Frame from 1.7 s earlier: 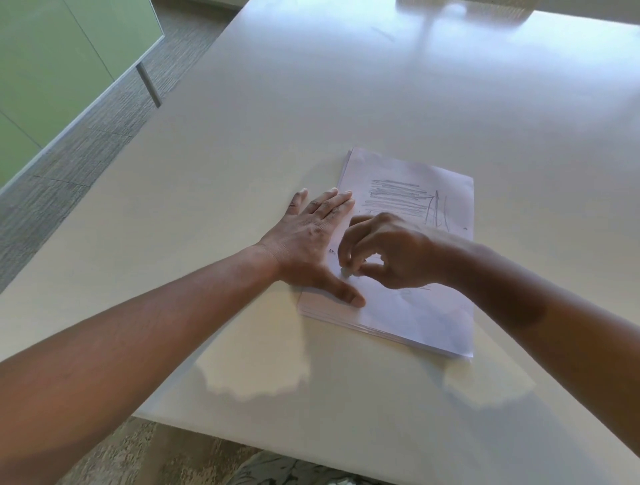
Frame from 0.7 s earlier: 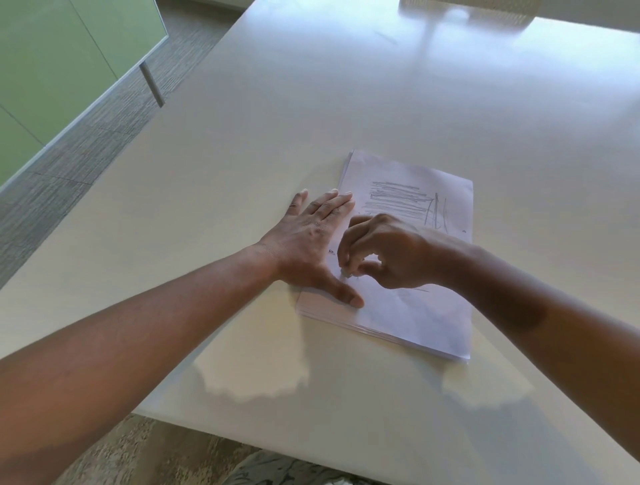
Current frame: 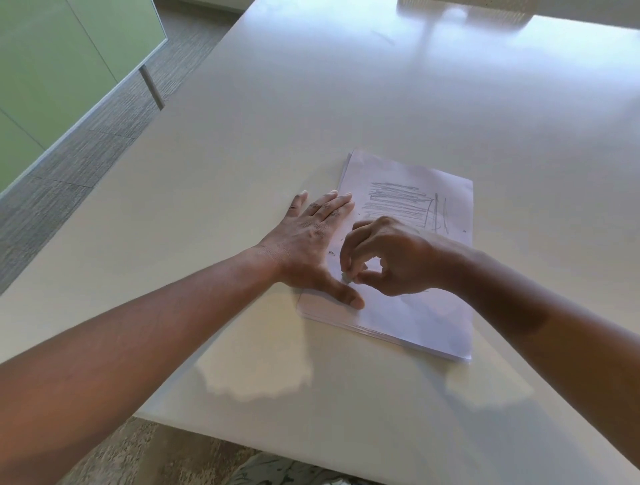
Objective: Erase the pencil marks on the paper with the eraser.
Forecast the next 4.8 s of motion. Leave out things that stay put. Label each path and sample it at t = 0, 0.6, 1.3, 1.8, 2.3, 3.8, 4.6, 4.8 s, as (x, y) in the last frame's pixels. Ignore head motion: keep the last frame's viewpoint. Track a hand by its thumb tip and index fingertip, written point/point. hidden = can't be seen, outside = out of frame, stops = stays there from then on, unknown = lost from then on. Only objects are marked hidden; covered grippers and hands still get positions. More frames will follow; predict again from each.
small white eraser: (347, 277) (346, 276) (364, 271) (361, 258) (360, 255) (358, 264) (361, 271) (357, 274)
right hand: (350, 275)/(350, 279) (353, 274)/(350, 277) (369, 272)/(369, 272) (370, 262)/(366, 265) (365, 259)/(365, 261) (367, 267)/(366, 270) (372, 273)/(370, 277) (362, 269)/(361, 274)

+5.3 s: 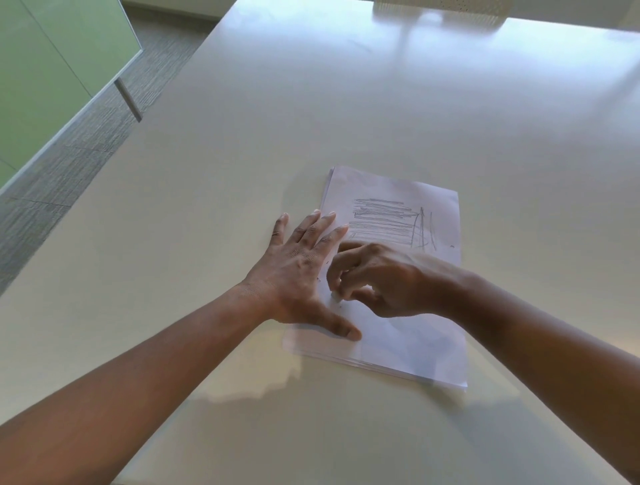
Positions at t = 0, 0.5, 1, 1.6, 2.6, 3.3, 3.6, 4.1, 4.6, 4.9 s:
small white eraser: (337, 297) (341, 275) (360, 237) (362, 236) (366, 199) (359, 200) stops
left hand: (360, 333)/(344, 221) (360, 333)/(336, 216) (358, 331)/(336, 215) (335, 185)/(354, 180) (346, 186)/(376, 175) (352, 180)/(378, 171) (352, 181)/(378, 176) (378, 201)/(374, 165) (373, 254)/(367, 171) (374, 255)/(367, 169)
right hand: (345, 294)/(346, 302) (345, 277)/(346, 281) (363, 235)/(359, 238) (365, 240)/(360, 243) (371, 203)/(365, 201) (364, 201)/(361, 202) stops

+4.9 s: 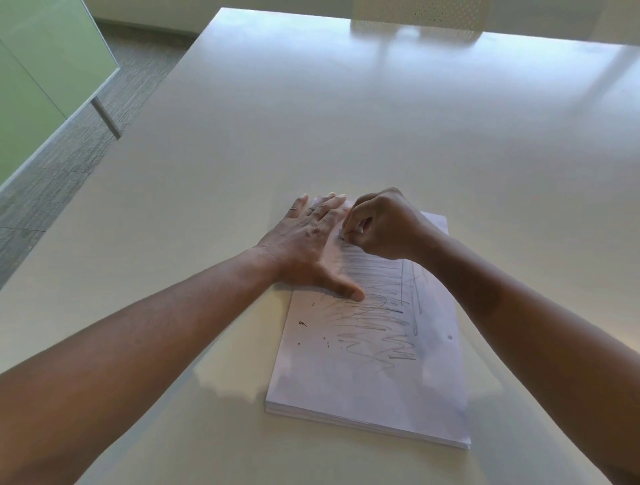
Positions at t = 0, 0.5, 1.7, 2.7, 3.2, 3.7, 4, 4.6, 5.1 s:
small white eraser: (343, 235) (345, 231) (345, 242) (346, 250) (342, 248) (354, 233) (344, 245) (338, 232) (335, 242)
right hand: (348, 234)/(345, 237) (348, 230)/(346, 235) (350, 239)/(348, 243) (352, 250)/(356, 254) (349, 249)/(349, 252) (359, 231)/(360, 236) (349, 244)/(350, 248) (345, 235)/(345, 238) (339, 244)/(342, 246)

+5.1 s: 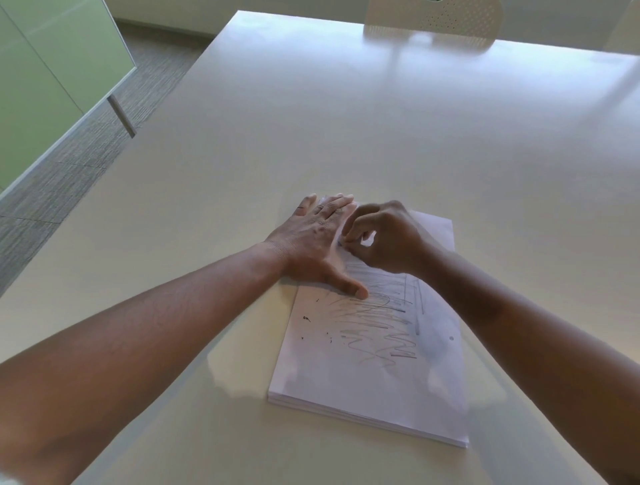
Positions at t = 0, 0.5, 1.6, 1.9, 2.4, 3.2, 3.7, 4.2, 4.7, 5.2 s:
small white eraser: (342, 241) (338, 263) (344, 263) (356, 237) (350, 250) (352, 233) (339, 238) (350, 258) stops
left hand: (367, 292)/(354, 198) (366, 292)/(354, 200) (365, 292)/(352, 198) (366, 292)/(352, 198) (366, 292)/(350, 198) (366, 291)/(351, 197) (365, 292)/(354, 197) (365, 292)/(350, 198) (360, 304)/(352, 207) (354, 338)/(342, 227)
right hand: (346, 243)/(348, 245) (344, 263)/(347, 265) (350, 263)/(353, 263) (361, 236)/(363, 238) (356, 251)/(359, 254) (355, 231)/(359, 236) (344, 242)/(345, 244) (355, 257)/(352, 261) stops

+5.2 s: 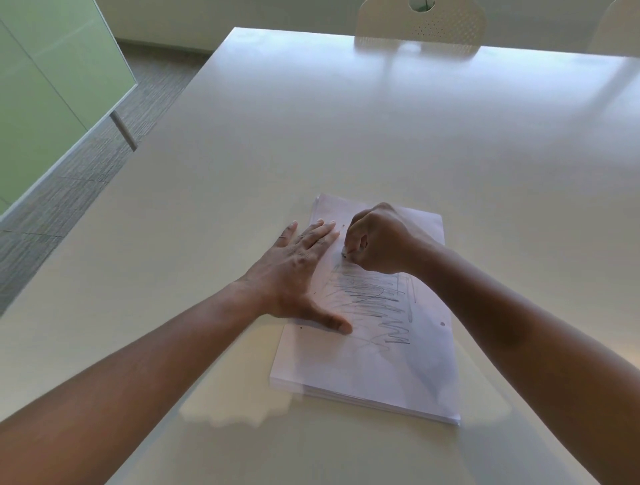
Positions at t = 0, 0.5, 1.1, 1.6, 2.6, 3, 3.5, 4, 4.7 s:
small white eraser: (345, 253) (332, 285) (337, 268) (337, 267) (323, 289) (320, 289) (315, 290) (324, 287) (327, 288)
right hand: (348, 251)/(348, 256) (341, 288)/(342, 295) (344, 268)/(345, 278) (346, 267)/(344, 275) (334, 291)/(335, 298) (330, 290)/(333, 295) (324, 289)/(328, 295) (332, 288)/(335, 294) (334, 289)/(338, 295)

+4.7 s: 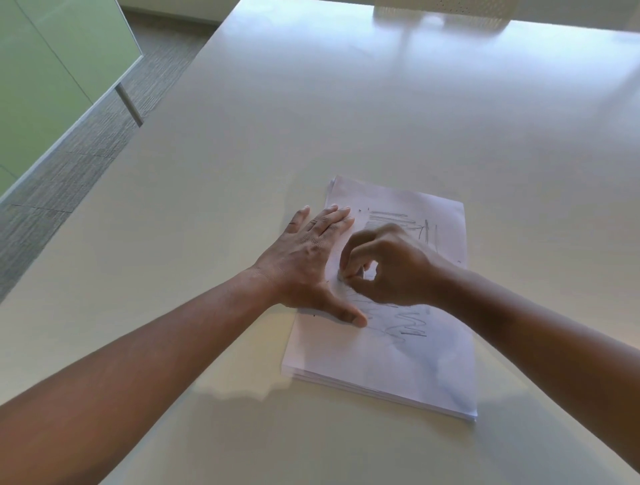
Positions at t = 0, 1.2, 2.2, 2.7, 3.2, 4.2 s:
small white eraser: (343, 275) (369, 258) (353, 270) (340, 279) (333, 285) (352, 259)
right hand: (350, 277)/(354, 283) (362, 260)/(357, 254) (362, 266)/(351, 272) (347, 279)/(338, 287) (341, 285)/(335, 290) (354, 261)/(351, 258)

